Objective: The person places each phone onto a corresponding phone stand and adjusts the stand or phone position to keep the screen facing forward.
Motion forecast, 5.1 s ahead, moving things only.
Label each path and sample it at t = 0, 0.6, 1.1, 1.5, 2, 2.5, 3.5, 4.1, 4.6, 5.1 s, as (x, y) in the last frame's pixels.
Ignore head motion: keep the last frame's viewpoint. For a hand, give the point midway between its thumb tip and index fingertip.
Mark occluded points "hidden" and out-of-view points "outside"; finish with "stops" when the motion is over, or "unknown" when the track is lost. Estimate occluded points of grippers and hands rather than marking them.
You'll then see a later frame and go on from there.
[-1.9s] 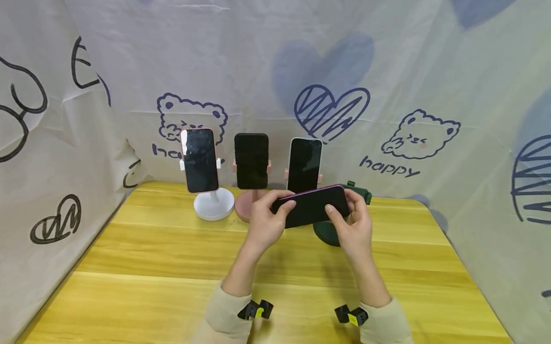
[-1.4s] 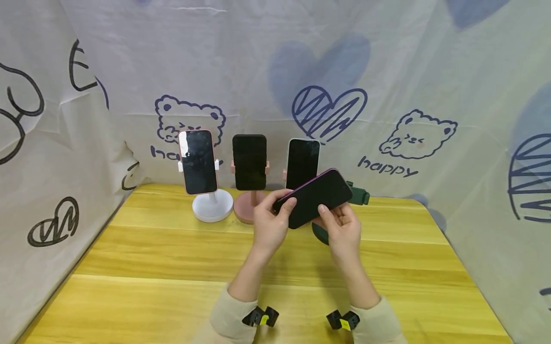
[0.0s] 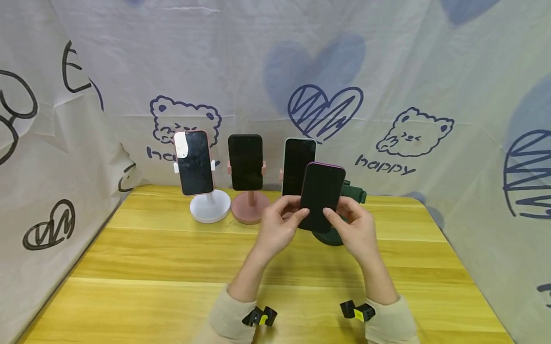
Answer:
black phone with purple edge: (321, 197) (353, 178) (377, 154) (367, 157) (363, 163) (362, 165) (361, 165) (359, 166) (354, 167) (353, 167)
left hand: (304, 205) (317, 186) (327, 183) (330, 186) (329, 186) stops
right hand: (322, 204) (347, 187) (369, 165) (362, 165) (362, 167) (362, 169) (363, 166) (360, 167) (354, 166) (362, 144)

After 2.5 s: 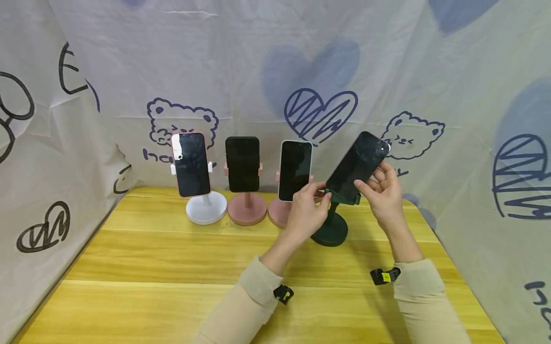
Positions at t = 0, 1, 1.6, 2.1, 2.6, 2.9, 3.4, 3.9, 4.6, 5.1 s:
black phone with purple edge: (357, 167) (356, 167) (354, 168) (349, 169) (348, 169) (348, 169) (349, 171) (347, 174) (345, 178) (344, 180)
right hand: (357, 171) (358, 168) (355, 168) (349, 168) (357, 146) (352, 146) (354, 150) (353, 153) (351, 157) (350, 159)

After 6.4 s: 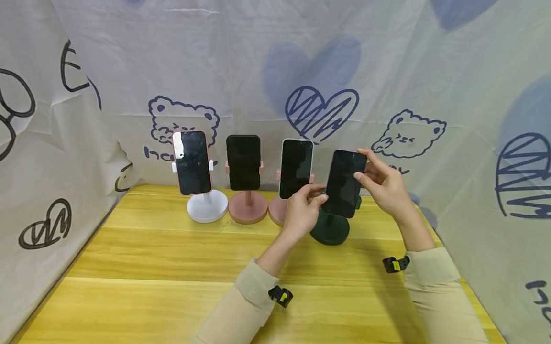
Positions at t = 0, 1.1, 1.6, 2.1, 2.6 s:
black phone with purple edge: (344, 183) (342, 192) stops
right hand: (350, 162) (349, 172) (348, 174) (349, 175) (353, 169)

